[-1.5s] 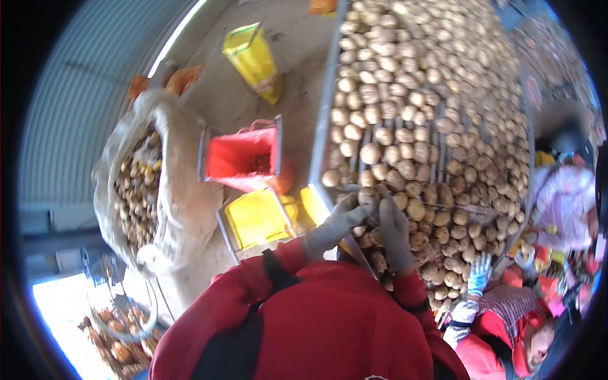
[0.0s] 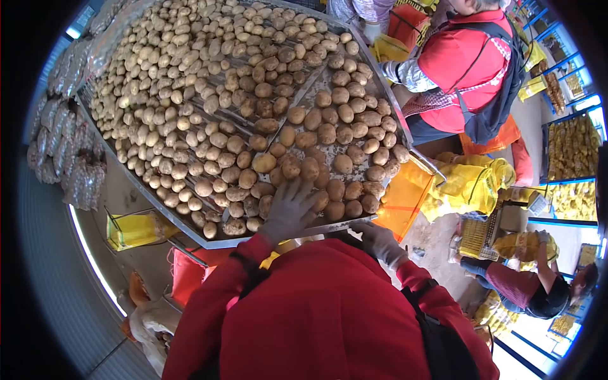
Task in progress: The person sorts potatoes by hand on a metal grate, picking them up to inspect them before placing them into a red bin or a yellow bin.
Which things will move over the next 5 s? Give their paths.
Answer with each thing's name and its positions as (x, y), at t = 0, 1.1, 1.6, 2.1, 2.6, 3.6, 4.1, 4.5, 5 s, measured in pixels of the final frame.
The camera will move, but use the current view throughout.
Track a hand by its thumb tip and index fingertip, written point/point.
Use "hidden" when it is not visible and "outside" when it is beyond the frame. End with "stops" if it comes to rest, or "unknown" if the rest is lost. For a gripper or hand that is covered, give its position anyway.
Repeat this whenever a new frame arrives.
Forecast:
left hand: (310, 213)/(314, 193) (263, 200)/(271, 191) (220, 298)/(204, 296) (298, 216)/(300, 198) (286, 202)/(289, 186) (305, 242)/(305, 226) (273, 229)/(266, 210) (264, 200)/(260, 187) (272, 226)/(271, 214)
right hand: (358, 236)/(351, 227) (314, 174)/(297, 176) (359, 222)/(350, 210) (357, 226)/(348, 217) (339, 212)/(335, 204) (286, 212)/(271, 202) (367, 226)/(355, 222) (341, 221)/(330, 212) (380, 198)/(375, 186)

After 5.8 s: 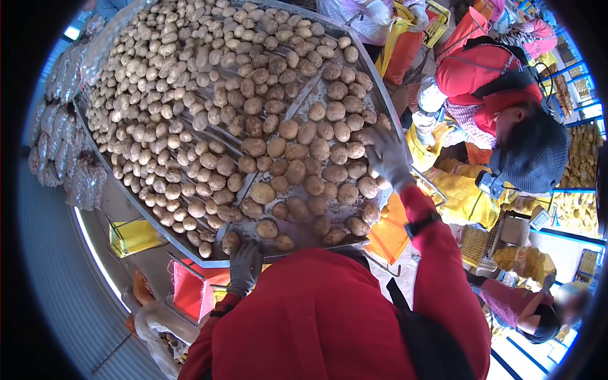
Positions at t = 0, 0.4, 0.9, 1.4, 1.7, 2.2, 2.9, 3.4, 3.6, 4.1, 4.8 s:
tan oval potato: hidden hidden (360, 173) (277, 239) (269, 245) (257, 240) hidden hidden hidden hidden hidden
left hand: (259, 255)/(257, 246) (259, 256)/(257, 247) (245, 241)/(245, 228) (265, 248)/(262, 229) (240, 230)/(241, 228) (240, 256)/(253, 254) (211, 295)/(200, 295) (312, 224)/(295, 190) (326, 218)/(321, 189) (248, 254)/(231, 244) (249, 247)/(256, 244)
right hand: (367, 155)/(367, 140) (350, 207)/(345, 188) (368, 170)/(355, 165) (276, 259)/(262, 226) (271, 269)/(256, 232) (263, 256)/(250, 228) (267, 263)/(252, 255) (378, 223)/(370, 211) (374, 171)/(370, 152) (313, 187)/(315, 167) (339, 142)/(332, 130)

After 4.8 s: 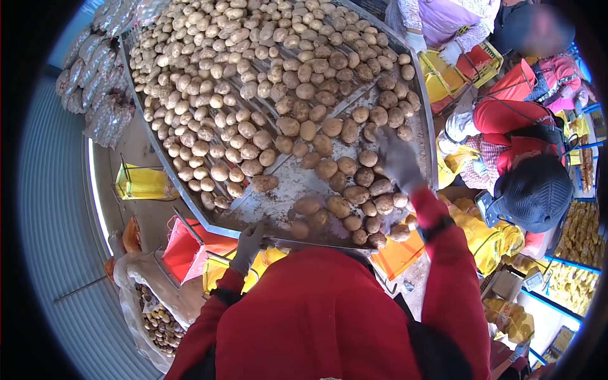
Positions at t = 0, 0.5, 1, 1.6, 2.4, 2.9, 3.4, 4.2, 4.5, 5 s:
small brown potato: (299, 229) (299, 229) (268, 246) (257, 249) (273, 250) hidden hidden hidden hidden hidden
large round brown potato: hidden hidden hidden hidden (282, 221) (249, 241) hidden hidden hidden hidden
left hand: (262, 224)/(269, 223) (271, 227)/(275, 217) (268, 243)/(277, 238) (268, 245)/(266, 238) (271, 225)/(288, 210) (264, 254)/(239, 223) (210, 278)/(200, 280) (303, 233)/(309, 215) (313, 191)/(315, 173) (271, 219)/(272, 211)
right hand: (381, 149)/(377, 136) (367, 145)/(344, 144) (318, 246)/(310, 234) (389, 133)/(396, 120) (289, 236)/(275, 198) (253, 257)/(242, 228) (282, 231)/(279, 221) (385, 235)/(388, 225) (345, 211)/(346, 195) (374, 224)/(385, 207)

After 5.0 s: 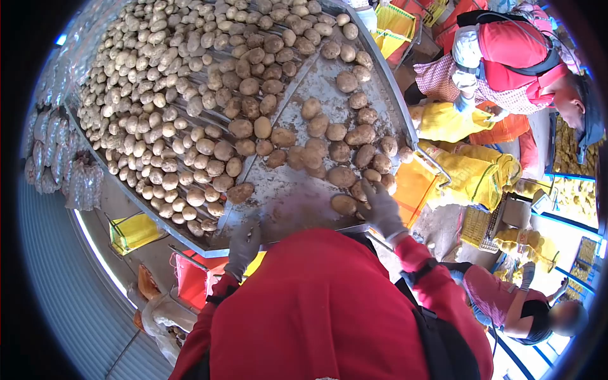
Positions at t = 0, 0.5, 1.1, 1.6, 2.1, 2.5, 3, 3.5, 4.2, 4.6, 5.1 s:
large pale oval potato: (344, 204) (320, 205) (283, 220) (274, 224) (262, 226) (261, 226) (256, 237) (248, 231) (264, 224) (270, 236) (246, 254)
left hand: (258, 228)/(257, 219) (311, 215)/(310, 190) (288, 241)/(278, 204) (278, 250)/(266, 209) (273, 243)/(258, 207) (268, 248)/(250, 208) (256, 246)/(245, 216) (263, 237)/(244, 214) (275, 239)/(265, 215) (246, 220)/(279, 219) (243, 265)/(243, 243)
right hand: (362, 198)/(367, 177) (327, 197)/(318, 192) (299, 192)/(301, 196) (281, 209)/(276, 205) (268, 221)/(265, 219) (268, 223)/(266, 216) (252, 228)/(251, 216) (255, 233)/(256, 218) (294, 197)/(285, 188) (265, 227)/(259, 215) (243, 255)/(235, 234)

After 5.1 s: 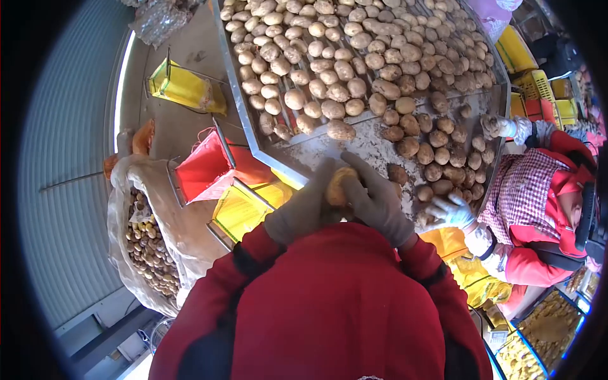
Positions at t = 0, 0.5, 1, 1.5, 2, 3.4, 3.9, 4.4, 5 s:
large pale oval potato: (340, 186) (321, 191) (316, 190) (322, 197) (315, 186) hidden hidden hidden hidden
small yellowish potato: (406, 105) (406, 105) (406, 105) (406, 105) (406, 105) (406, 105) (406, 105) (406, 105) (402, 120)
left hand: (349, 194)/(356, 175) (320, 180)/(343, 192) (315, 187)/(333, 188) (326, 207)/(339, 191) (323, 201)/(309, 160) (304, 174)/(313, 164) (394, 127)/(398, 108) (390, 180)/(398, 160) (328, 171)/(331, 159)
right hand: (346, 185)/(348, 160) (340, 185)/(343, 175) (350, 189)/(348, 170) (350, 191)/(349, 179) (321, 188)/(318, 173) (359, 220)/(360, 199) (399, 225)/(405, 212) (403, 221)/(412, 205) (399, 142)/(404, 130)

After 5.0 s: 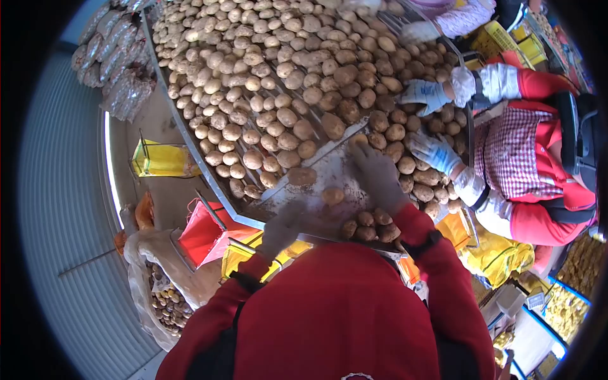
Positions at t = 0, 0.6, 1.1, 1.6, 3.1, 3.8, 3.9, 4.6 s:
small yellowish potato: (358, 142) (316, 178) hidden hidden hidden hidden hidden hidden
large brown oval potato: hidden hidden hidden hidden (326, 124) (309, 109) (297, 120) (301, 137)
left hand: (299, 217)/(299, 205) (281, 208)/(288, 199) (227, 245)/(244, 225) (249, 269)/(241, 262) (340, 200)/(338, 184) (244, 191)/(228, 181) stops
right hand: (355, 171)/(356, 157) (314, 158)/(303, 182) (236, 215)/(250, 230) (235, 256)/(245, 255) (340, 166)/(334, 153) (319, 118)/(315, 104) (302, 115)/(301, 101) (286, 153)/(287, 116)

